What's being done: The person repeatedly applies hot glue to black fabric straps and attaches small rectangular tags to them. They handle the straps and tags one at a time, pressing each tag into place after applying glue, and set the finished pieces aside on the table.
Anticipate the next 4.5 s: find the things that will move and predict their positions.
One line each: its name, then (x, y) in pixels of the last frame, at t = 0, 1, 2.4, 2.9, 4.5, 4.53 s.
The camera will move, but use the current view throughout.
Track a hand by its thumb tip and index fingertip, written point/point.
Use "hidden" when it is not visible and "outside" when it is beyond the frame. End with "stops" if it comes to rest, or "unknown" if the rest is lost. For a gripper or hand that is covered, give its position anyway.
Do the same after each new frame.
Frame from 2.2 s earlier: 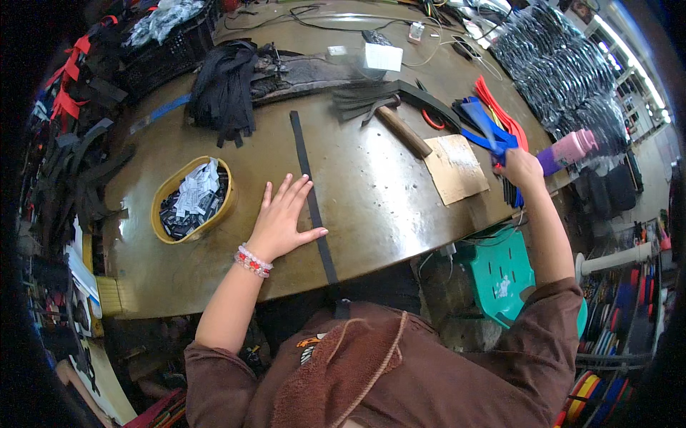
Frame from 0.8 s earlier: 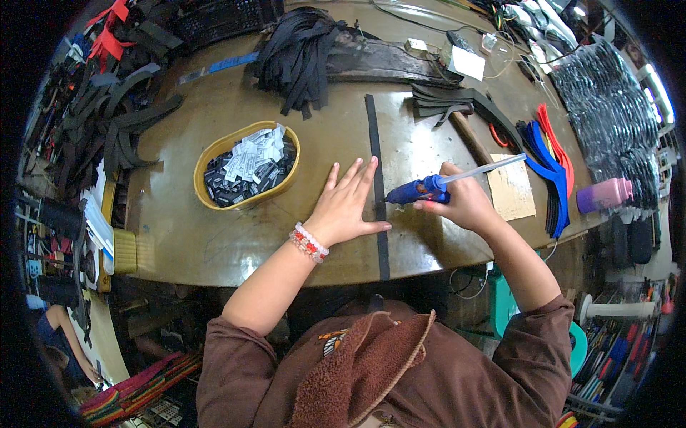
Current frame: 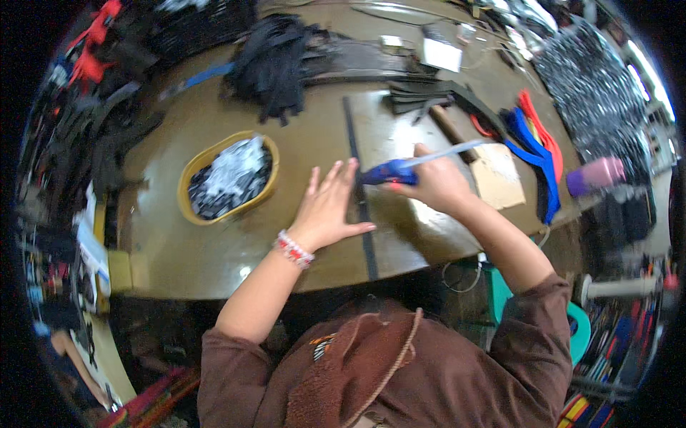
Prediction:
blue hot glue gun: (392, 172) (520, 188) (517, 188) (517, 188) (434, 178) (469, 163)
left hand: (372, 228)/(351, 159) (358, 213)/(327, 147) (340, 198)/(332, 200) (353, 213)/(362, 199) (346, 204)/(347, 182) (346, 205)/(347, 182)
right hand: (389, 190)/(412, 174) (509, 207)/(520, 209) (375, 198)/(373, 186) (499, 204)/(513, 209) (437, 197)/(442, 179) (464, 188)/(469, 175)

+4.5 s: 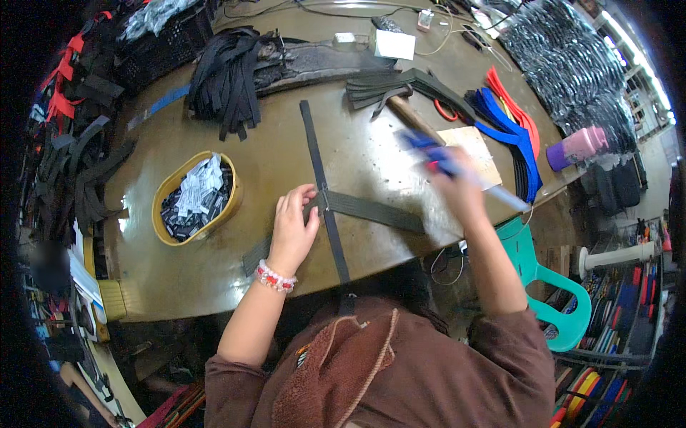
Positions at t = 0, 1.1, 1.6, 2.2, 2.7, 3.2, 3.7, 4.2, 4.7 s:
blue hot glue gun: (431, 152) (497, 173) stops
small black tag: hidden hidden hidden (172, 201) (271, 206) (303, 185) (333, 192) (335, 196) (345, 201)
small black tag: hidden hidden hidden hidden hidden hidden (282, 185) (289, 201) (289, 201)
left hand: (312, 210)/(310, 187) (187, 218)/(183, 218) (180, 205)/(176, 206) (176, 204)/(169, 205) (263, 223)/(259, 219) (219, 183)/(214, 177) (286, 195)/(279, 179) (245, 199)/(245, 185) (194, 176)/(193, 170)
right hand: (431, 178)/(435, 164) (431, 210)/(432, 209) (427, 211)/(429, 210) (426, 212)/(427, 211) (299, 215)/(289, 209) (306, 180)/(304, 183) (333, 186)/(334, 184) (335, 193)/(339, 187) (361, 194)/(361, 190)

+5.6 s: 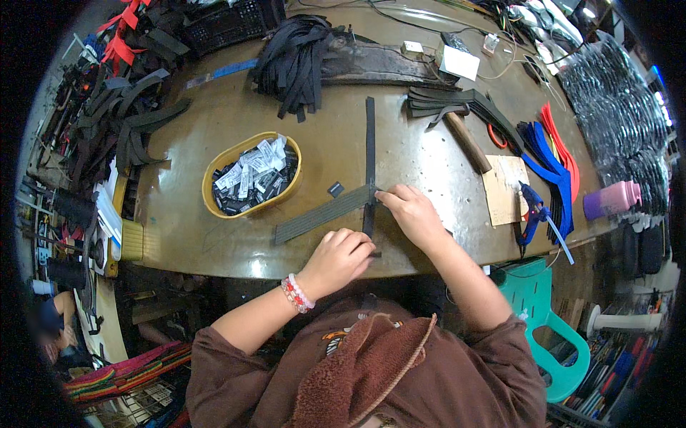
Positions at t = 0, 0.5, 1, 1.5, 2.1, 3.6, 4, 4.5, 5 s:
narrow black strap: (370, 190) (369, 187) (369, 187) (369, 186) (372, 174) (403, 200) (403, 200) (400, 204) (377, 187)
olive V-shaped strap: (367, 195) (367, 192) (368, 192) (368, 192) (367, 194) (393, 227) (393, 227) (394, 237) (374, 214)
wooden-handled hammer: (463, 137) (463, 137) (463, 137) (463, 137) (463, 137) (469, 135) (428, 240) (433, 194) (464, 161)
small black tag: (374, 197) (377, 190) (377, 194) (377, 193) (377, 195) (402, 231) (402, 231) (399, 237) hidden
left hand: (369, 266)/(372, 246) (367, 246)/(361, 215) (363, 245)/(363, 216) (361, 246)/(362, 216) (372, 176)/(361, 173) (408, 290)/(411, 244) (404, 292)/(408, 247) (398, 286)/(409, 260) (359, 223)/(368, 229)
right hand: (391, 208)/(382, 197) (383, 191)/(384, 185) (382, 189)/(385, 194) (394, 202)/(385, 189) (393, 220)/(382, 204) (474, 158)/(476, 129) (423, 273)/(430, 241) (446, 217)/(448, 190) (465, 183)/(465, 163)

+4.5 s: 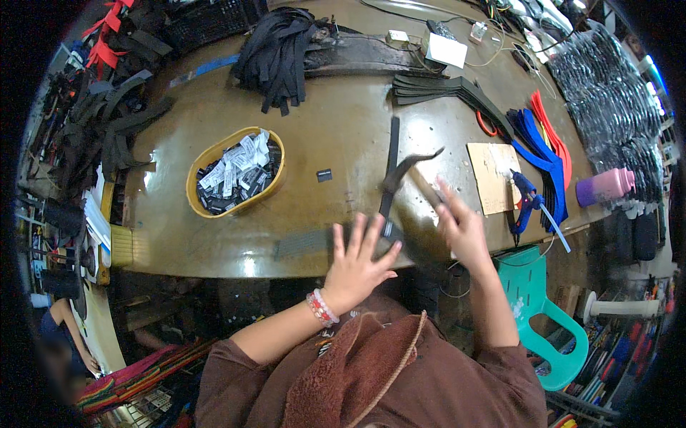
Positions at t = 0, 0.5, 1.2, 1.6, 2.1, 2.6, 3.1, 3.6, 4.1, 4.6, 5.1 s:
blue hot glue gun: (526, 195) (526, 195) (526, 195) (526, 195) (526, 195) (526, 195) (526, 195) (526, 195) (536, 181) (401, 200) (400, 185)
narrow black strap: (388, 196) (364, 179) (364, 195) (366, 192) (367, 200) (360, 202) stops
olive V-shaped strap: (384, 229) (362, 206) (365, 206) (367, 204) (364, 201) (362, 208) stops
wooden-handled hammer: (422, 184) (453, 150) (459, 159) stops
white printed label: hidden hidden hidden hidden (223, 173) (308, 207) (372, 227) (378, 224) (356, 202) (339, 196) (341, 200)
left hand: (390, 279)/(400, 252) (346, 216)/(356, 223) (353, 197)/(360, 192) (362, 224)/(366, 217) (230, 184)/(219, 172) (277, 206)/(274, 191) (361, 226)/(363, 208) (362, 226)/(365, 216) (339, 197)/(344, 195) (325, 193)/(332, 193) (328, 196)/(335, 195)
right hand: (436, 208)/(437, 179) (454, 172)/(454, 152) (378, 208)/(371, 192) (380, 209)/(370, 193) (383, 211)/(371, 193) (332, 205)/(327, 186) (370, 227)/(372, 219) (384, 231)/(383, 220) (523, 190)/(536, 187) (403, 216)/(415, 199) (400, 204)/(413, 188)

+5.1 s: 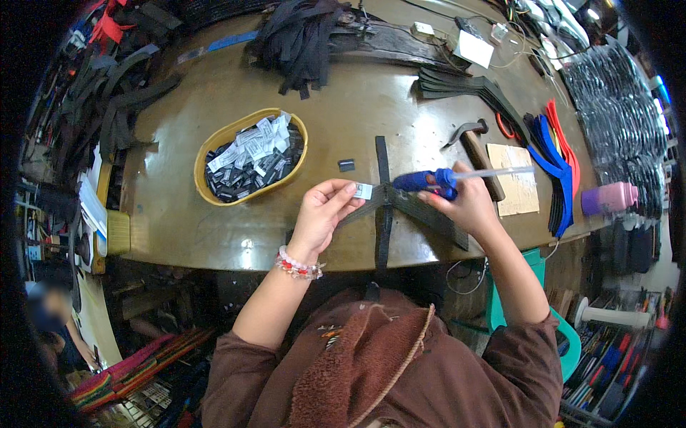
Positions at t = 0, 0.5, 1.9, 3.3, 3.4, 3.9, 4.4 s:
blue hot glue gun: (427, 182) (535, 203) stops
narrow black strap: (385, 199) (385, 199) (385, 199) (385, 199) (385, 199) (387, 166) (148, 129)
olive V-shaped strap: (385, 195) (385, 195) (385, 195) (385, 195) (385, 195) (368, 193) (163, 163)
wooden-handled hammer: (479, 158) (479, 158) (479, 158) (407, 231) (415, 215) (478, 154) (472, 155)
white printed label: (362, 192) (368, 207) (370, 198) (370, 214) (370, 214) hidden hidden
left hand: (349, 187)/(355, 187) (355, 200)/(358, 199) (356, 212)/(368, 197) (350, 222)/(349, 209) (351, 223)/(350, 211) (335, 207)/(340, 200) (179, 114)/(197, 101)
right hand: (421, 200)/(434, 184) (527, 208)/(538, 211) (394, 218)/(379, 202) (424, 246)/(417, 215) (418, 251)/(414, 218) (476, 171)/(485, 150) (475, 175)/(482, 154)

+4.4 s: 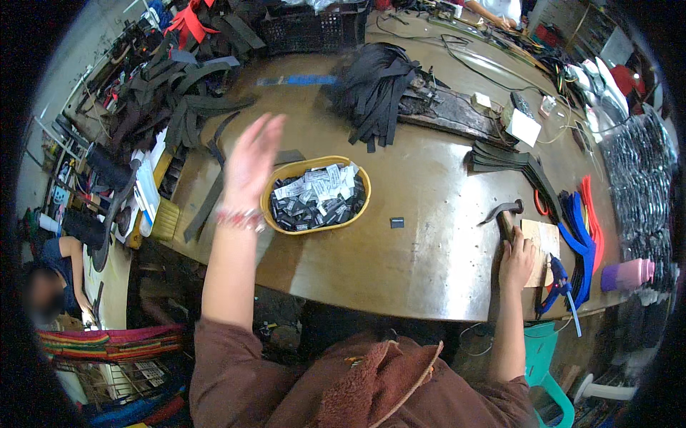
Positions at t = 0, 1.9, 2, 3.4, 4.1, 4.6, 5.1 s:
left hand: (253, 135)/(272, 127) (407, 260)/(411, 219) (405, 259)/(410, 218) (384, 213)/(385, 204) (398, 251)/(405, 213) (404, 263)/(411, 221) (408, 269)/(412, 224)
right hand: (506, 245)/(516, 227) (386, 312)/(392, 308) (386, 312)/(392, 308) (383, 297)/(390, 294) (384, 302)/(391, 298) (522, 296)/(527, 306) (528, 283)/(549, 292)

